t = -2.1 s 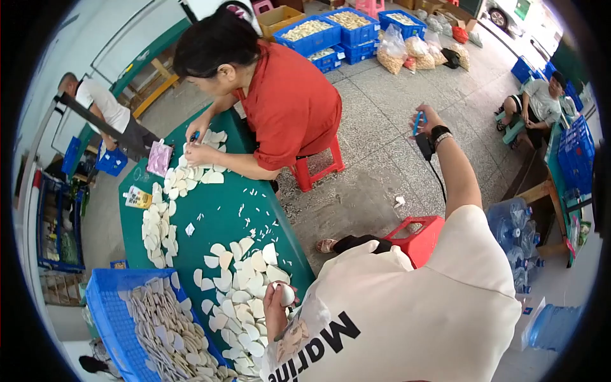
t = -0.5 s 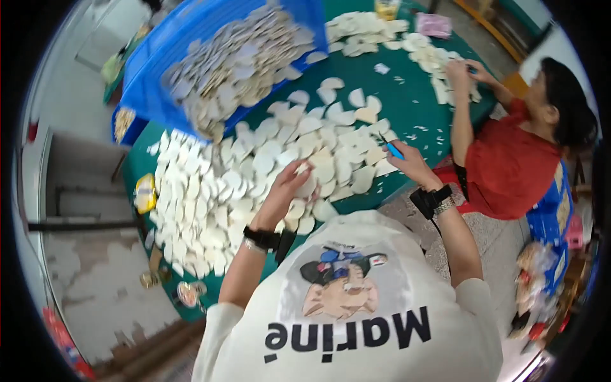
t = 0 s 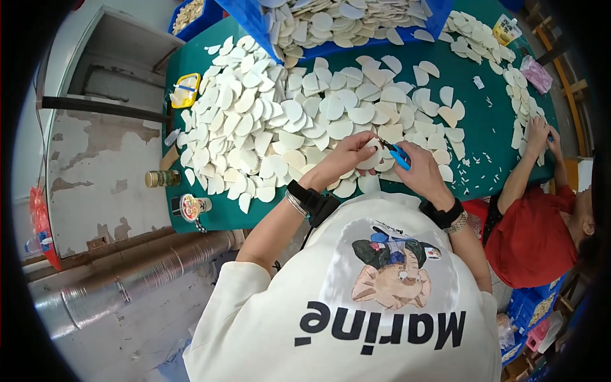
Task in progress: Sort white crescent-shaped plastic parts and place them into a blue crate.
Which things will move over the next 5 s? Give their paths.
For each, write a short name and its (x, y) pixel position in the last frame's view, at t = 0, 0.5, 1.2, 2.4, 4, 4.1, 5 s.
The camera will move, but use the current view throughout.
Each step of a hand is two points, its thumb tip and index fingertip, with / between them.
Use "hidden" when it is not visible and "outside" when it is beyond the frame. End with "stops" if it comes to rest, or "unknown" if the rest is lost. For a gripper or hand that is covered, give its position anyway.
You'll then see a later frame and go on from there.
blue-handled cutters: (395, 153) (393, 158) (394, 164) (390, 175) (423, 48) (421, 46) (392, 128)
white crescent plastic part: (369, 155) (370, 159) (369, 164) (365, 175) hidden hidden hidden
white crescent plastic part: (423, 35) (423, 35) (423, 35) (423, 35) (423, 35) (423, 35) (381, 116)
left hand: (375, 149)/(381, 146) (375, 154)/(381, 150) (373, 159)/(380, 150) (369, 172)/(377, 169) (314, 119)/(318, 123) (314, 124)/(319, 127) (374, 109)/(384, 108)
right hand: (400, 164)/(398, 148) (399, 170)/(398, 152) (401, 173)/(399, 155) (394, 178)/(393, 170) (433, 60)/(432, 47) (431, 56)/(429, 43) (389, 131)/(395, 116)

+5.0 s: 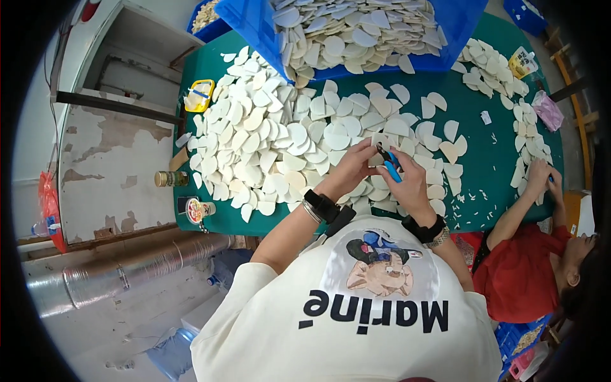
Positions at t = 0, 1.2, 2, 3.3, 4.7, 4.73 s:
blue-handled cutters: (389, 163) (392, 180) (389, 184) (408, 187) (450, 184) (452, 182)
white crescent plastic part: (377, 153) (367, 183) (365, 185) (355, 184) hidden hidden
left hand: (374, 143)/(384, 141) (369, 173)/(379, 166) (367, 175)/(377, 168) (358, 164)/(365, 179) (306, 175)/(315, 168) (303, 178)/(312, 171)
right hand: (385, 166)/(393, 151) (400, 185)/(397, 164) (396, 187)/(394, 169) (410, 193)/(411, 183) (447, 190)/(453, 184) (448, 186)/(454, 180)

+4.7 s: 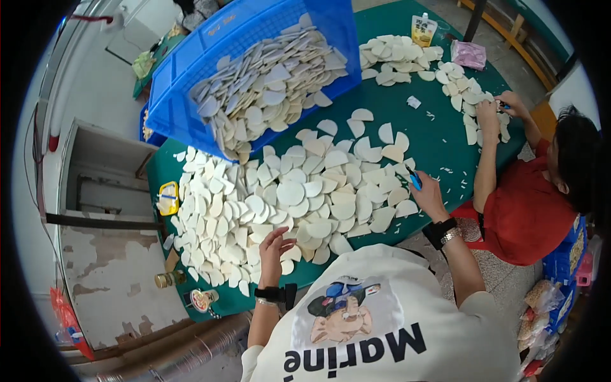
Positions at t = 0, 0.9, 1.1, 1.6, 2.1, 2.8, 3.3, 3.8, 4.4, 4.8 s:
blue-handled cutters: (413, 179) (395, 149) (385, 152) (405, 164) (413, 167) stops
large blue plastic crate: (256, 78) (256, 78) (256, 78) (256, 78) (256, 78) (262, 90) (268, 92) (282, 78) (271, 77) (274, 77)
heap of white crescent plastic parts: (265, 86) (265, 86) (265, 86) (265, 86) (265, 86) (278, 91) (286, 100) (298, 95) (304, 79) (303, 82)
left hand: (280, 238)/(286, 229) (371, 142)/(376, 131) (362, 153)/(369, 140) (332, 176)/(336, 162) (210, 180)/(202, 175) (240, 155)/(237, 151) (256, 151)/(252, 145) (270, 148)/(268, 148) stops
right hand: (413, 184)/(417, 176) (394, 166)/(398, 148) (383, 171)/(386, 155) (401, 175)/(406, 160) (396, 99)/(405, 79) (363, 23)/(368, 20) (379, 51)/(387, 48) (317, 155)/(313, 146) (253, 125)/(237, 114) (261, 116)/(248, 111)

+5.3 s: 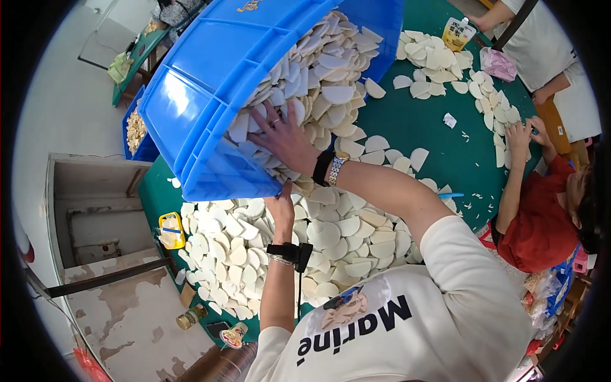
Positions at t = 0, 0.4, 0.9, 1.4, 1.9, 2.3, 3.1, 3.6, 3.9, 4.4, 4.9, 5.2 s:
large blue plastic crate: (267, 86) (269, 79) (270, 74) (266, 77) (269, 71) (266, 77) (267, 82) (276, 71) (263, 75) (236, 107) (249, 100) (252, 83)
heap of white crescent plastic parts: (315, 91) (313, 93) (316, 96) (311, 101) (316, 98) (314, 103) (319, 118) (322, 115) (323, 127) (337, 116) (447, 194) (447, 194)
left hand: (289, 183)/(280, 178) (287, 179)/(281, 178) (285, 177)/(279, 177) (282, 181)/(278, 187) (282, 186)/(278, 186) (284, 186)/(279, 187) (286, 183)/(281, 184) (288, 184)/(281, 185) (287, 196)/(280, 194) (283, 187)/(275, 183) (275, 175)/(272, 177) (275, 170)/(273, 172)
right hand: (266, 142)/(250, 135) (264, 140)/(259, 128) (285, 135)/(279, 122) (287, 132)/(284, 118) (286, 129)/(285, 108) (300, 121)/(301, 102) (354, 108)/(357, 86) (362, 88)/(360, 81) (293, 73)/(280, 55) (353, 56)/(343, 45) (442, 215)/(439, 200) (443, 205)/(441, 184)

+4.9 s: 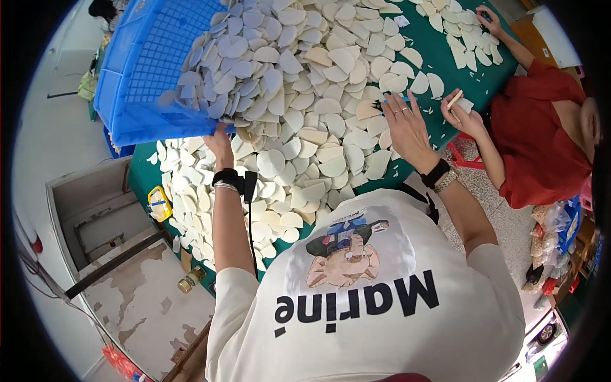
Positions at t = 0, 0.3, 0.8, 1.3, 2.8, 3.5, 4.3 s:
blue-handled cutters: (390, 105) (389, 103) (352, 122) (350, 117) (345, 142) (343, 154) (344, 150)
large blue plastic crate: (177, 67) (174, 53) (204, 15) (198, 12) (188, 36) (236, 55) (190, 25)
left hand: (222, 123)/(220, 125) (221, 118)/(219, 120) (219, 118)/(220, 123) (217, 119)/(218, 126) (223, 117)/(222, 119) (219, 163)/(218, 152) (246, 121)/(244, 123)
right hand: (395, 121)/(386, 105) (401, 114)/(392, 92) (367, 141)/(359, 111) (367, 131)/(356, 105) (359, 154)/(347, 131) (366, 160)/(346, 138) outside

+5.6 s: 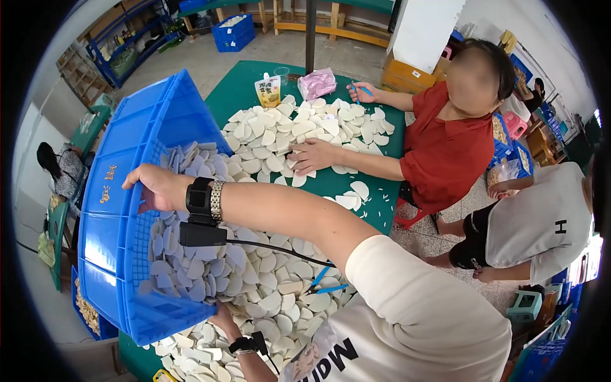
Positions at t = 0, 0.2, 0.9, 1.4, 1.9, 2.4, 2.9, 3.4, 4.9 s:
large blue plastic crate: (148, 210) (152, 207) (153, 224) (174, 218) (166, 202) (213, 188) (249, 173) (255, 173) (141, 209)
heap of white crescent plastic parts: (205, 244) (205, 244) (211, 251) (249, 242) (319, 248) stops
left hand: (214, 299)/(212, 301) (215, 298)/(212, 299) (225, 298)/(215, 299) (229, 287)/(221, 288) (225, 280)/(212, 282) (241, 268)/(228, 266) (235, 261)/(212, 256) (187, 251)/(198, 235) (228, 173)/(244, 170)
right hand: (125, 184)/(120, 181) (128, 183)/(123, 181) (151, 196)/(149, 182) (194, 163)/(194, 155) (194, 152)/(204, 145) (274, 132)/(254, 121) (332, 127)/(313, 117) (327, 126)/(318, 115) (201, 169)/(221, 137)

